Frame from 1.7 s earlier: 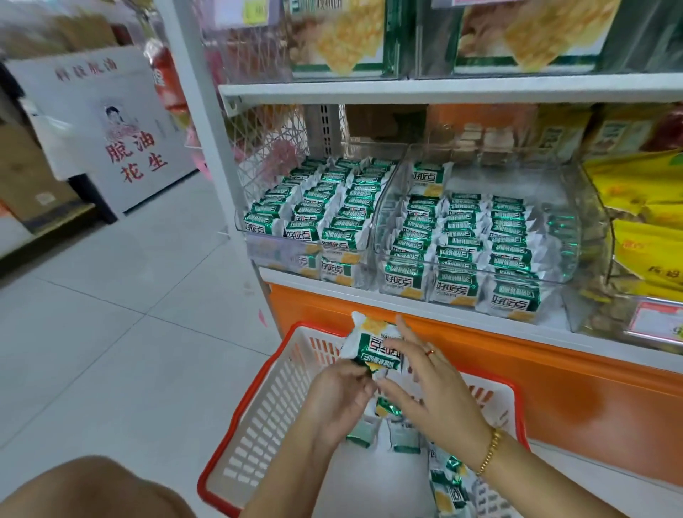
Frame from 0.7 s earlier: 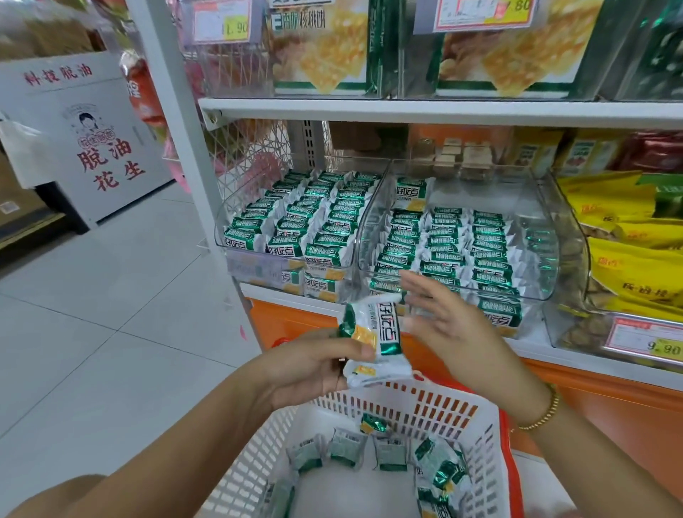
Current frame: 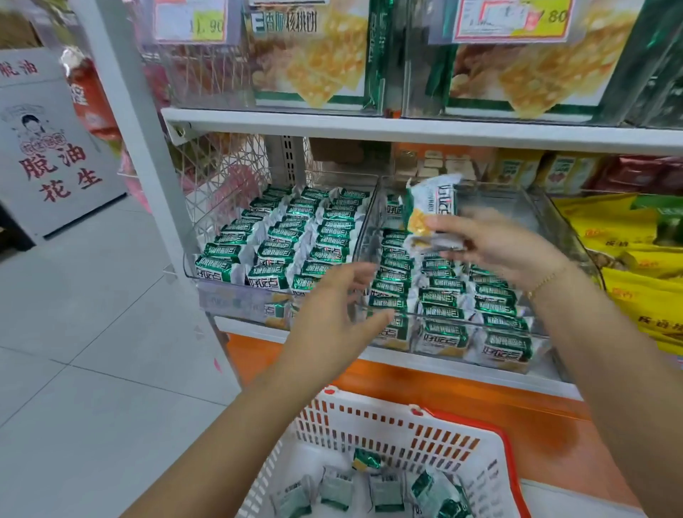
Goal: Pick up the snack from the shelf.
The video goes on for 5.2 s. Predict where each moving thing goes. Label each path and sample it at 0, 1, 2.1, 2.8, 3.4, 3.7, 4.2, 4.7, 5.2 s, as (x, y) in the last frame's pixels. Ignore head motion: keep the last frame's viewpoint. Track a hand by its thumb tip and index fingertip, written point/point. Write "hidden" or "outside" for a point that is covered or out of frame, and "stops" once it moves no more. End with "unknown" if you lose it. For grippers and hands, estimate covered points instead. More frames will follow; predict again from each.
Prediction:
stack of green-white biscuit packets: (432, 211) (395, 233) stops
green-white biscuit packet: (336, 489) (336, 489) (340, 479) outside (343, 451) (352, 433) (347, 443) (354, 464) (372, 304)
green-white biscuit packet: (367, 460) (367, 460) (365, 458) (359, 469) (371, 428) (374, 400) (390, 416) (384, 430) (393, 306)
left hand: (393, 307)/(377, 259) (378, 340)/(377, 339) (339, 493)/(331, 481) outside/(332, 508) (316, 458)/(337, 428) (343, 444)/(353, 411) (344, 377)/(383, 424) (392, 435)/(393, 436) (398, 325)/(380, 299)
right hand: (421, 222)/(419, 227) (406, 218)/(407, 209) (371, 484)/(371, 444) (359, 482)/(360, 451) (382, 428)/(368, 427) (387, 404)/(366, 400) (408, 430)/(403, 421) (399, 442)/(396, 427) (393, 344)/(377, 324)

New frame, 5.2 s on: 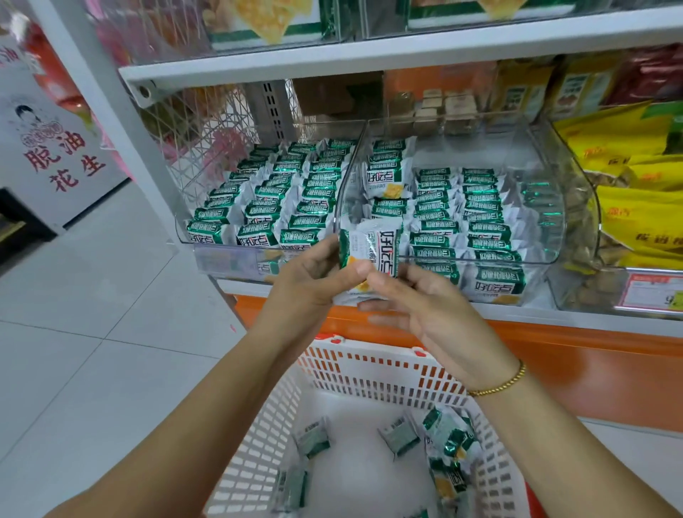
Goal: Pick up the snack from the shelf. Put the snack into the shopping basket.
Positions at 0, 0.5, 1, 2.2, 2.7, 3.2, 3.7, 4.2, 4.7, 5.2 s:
green-white biscuit packet: (363, 252) (405, 187) (391, 186) (397, 173) hidden hidden hidden hidden hidden hidden
green-white biscuit packet: (376, 248) (399, 172) (384, 195) (391, 196) stops
green-white biscuit packet: (454, 438) (454, 438) (454, 438) (454, 438) (454, 438) (431, 438) (383, 433) (401, 432) (406, 375) (376, 245)
green-white biscuit packet: hidden hidden hidden (431, 419) (431, 418) (443, 422) (438, 426) (415, 410) (396, 354) (379, 233)
left hand: (375, 263)/(364, 243) (371, 248)/(373, 211) (373, 257)/(383, 237) (304, 461)/(297, 447) (348, 447)/(346, 439) (432, 447)/(429, 429) (381, 435)/(384, 433) (392, 406)/(404, 411) (417, 367)/(413, 360) (381, 253)/(374, 267)
right hand: (369, 281)/(362, 268) (399, 178)/(411, 182) (379, 205)/(386, 169) (467, 450)/(433, 414) (460, 454)/(431, 420) (465, 453)/(455, 420) (477, 459)/(451, 429) (428, 435)/(397, 393) (428, 384)/(400, 314) (381, 261)/(386, 226)

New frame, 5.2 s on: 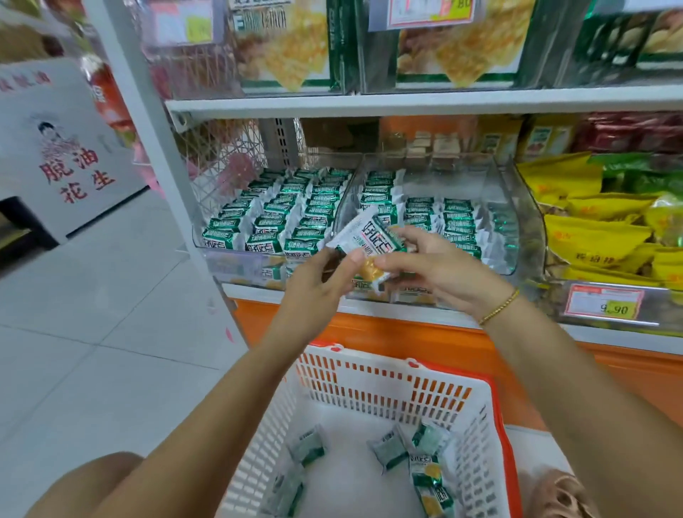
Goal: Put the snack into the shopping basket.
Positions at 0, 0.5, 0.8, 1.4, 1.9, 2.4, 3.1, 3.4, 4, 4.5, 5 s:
green-white biscuit packet: (366, 253) (384, 220) (384, 222) (373, 220) (373, 220) (373, 220) hidden hidden hidden hidden hidden
green-white biscuit packet: (284, 493) (284, 493) (284, 493) (284, 493) (284, 493) (294, 493) (303, 500) (348, 417) (357, 350) (352, 293) (382, 227)
green-white biscuit packet: (425, 469) (425, 469) (425, 469) (425, 469) (425, 469) (418, 463) (401, 462) (379, 404) (365, 343) (358, 278) (392, 232)
left hand: (369, 255)/(363, 269) (372, 277)/(370, 251) (373, 275)/(370, 249) (365, 285)/(367, 263) (308, 420)/(305, 427) (308, 485)/(284, 467) (316, 484)/(307, 472) (347, 424)/(348, 393) (355, 360)/(359, 323) (363, 291)/(357, 267) (365, 238)/(349, 228)
right hand: (369, 263)/(375, 238) (385, 245)/(389, 205) (384, 243)/(399, 231) (368, 249)/(396, 199) (417, 440)/(423, 425) (422, 463)/(427, 466) (400, 480)/(412, 461) (375, 419)/(378, 401) (362, 368)/(359, 312) (388, 297)/(376, 271) (375, 236)/(387, 228)

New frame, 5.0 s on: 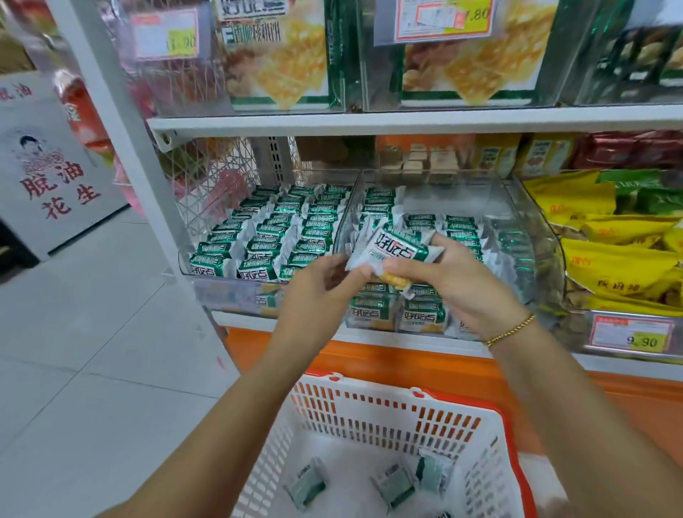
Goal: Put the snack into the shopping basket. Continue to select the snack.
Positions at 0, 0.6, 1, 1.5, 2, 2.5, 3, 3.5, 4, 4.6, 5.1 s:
green-white biscuit packet: (386, 252) (371, 253) (374, 260) (364, 255) (364, 255) hidden hidden hidden hidden hidden hidden
green-white biscuit packet: (396, 256) (370, 270) (372, 278) (363, 280) stops
green-white biscuit packet: outside outside outside outside outside outside outside (371, 458) (382, 396) (440, 199) (418, 195)
green-white biscuit packet: outside outside outside outside outside outside (415, 481) (385, 453) (393, 399) (438, 208) (419, 208)
left hand: (369, 268)/(350, 254) (361, 294)/(365, 276) (367, 298)/(362, 258) (353, 344)/(347, 364) outside outside outside (368, 454)/(378, 446) (394, 408)/(389, 379) (382, 301)/(387, 289) (374, 302)/(384, 290)
right hand: (382, 268)/(391, 254) (358, 283)/(377, 247) (370, 270)/(372, 251) (357, 310)/(385, 327) (438, 506)/(447, 503) outside (412, 496)/(419, 487) (387, 464)/(386, 444) (393, 429)/(369, 364) (437, 223)/(465, 211) (417, 220)/(429, 188)

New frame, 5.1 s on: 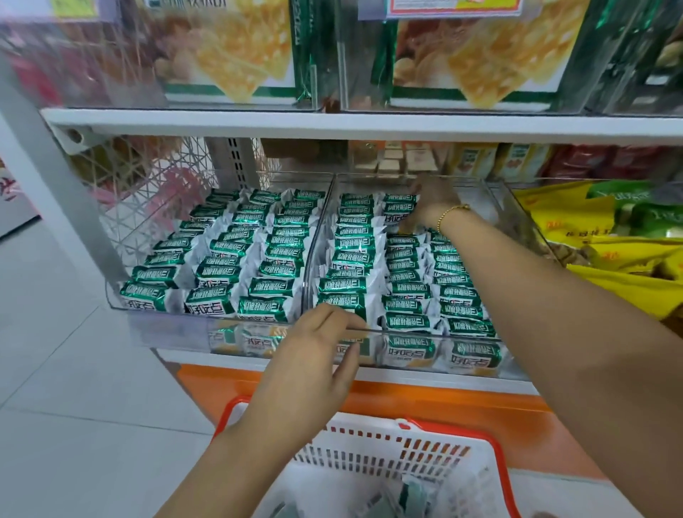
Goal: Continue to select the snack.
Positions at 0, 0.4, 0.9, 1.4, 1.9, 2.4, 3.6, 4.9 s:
green-white biscuit packet: (285, 511) (285, 511) (285, 511) outside outside (309, 511) (367, 456) (405, 220)
green-white biscuit packet: (377, 507) (377, 507) (377, 507) outside outside (346, 487) (373, 429) (406, 235)
left hand: (357, 345)/(368, 327) (359, 345)/(364, 335) (314, 482)/(299, 500) outside outside (306, 499)/(320, 497) (373, 442)/(375, 424) (361, 334)/(371, 307)
right hand: (399, 232)/(411, 194) (406, 215)/(425, 221) (380, 506)/(388, 494) (402, 512)/(370, 481) outside/(378, 509) (353, 479)/(335, 489) (386, 443)/(390, 369) (403, 248)/(405, 209)

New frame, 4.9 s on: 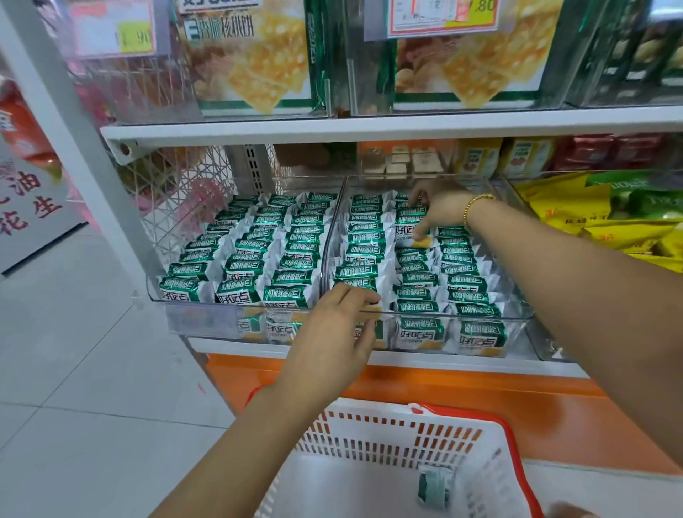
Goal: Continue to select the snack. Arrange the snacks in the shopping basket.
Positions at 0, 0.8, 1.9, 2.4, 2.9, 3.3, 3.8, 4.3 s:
green-white biscuit packet: outside outside outside (406, 500) (367, 452) (382, 462) (395, 452) (372, 440)
green-white biscuit packet: outside outside outside (433, 435) (432, 396) (411, 426) (425, 404) (421, 392)
left hand: (374, 315)/(382, 290) (401, 463)/(385, 484) outside outside/(402, 494) (352, 463)/(367, 438) (372, 463)/(390, 428) (387, 437)/(387, 416) (386, 451)/(384, 426)
right hand: (411, 241)/(411, 206) (429, 430)/(442, 419) outside/(452, 496) (450, 445)/(425, 426) (445, 395)/(420, 397) (418, 411)/(397, 414) (432, 384)/(398, 381) (441, 393)/(416, 389)

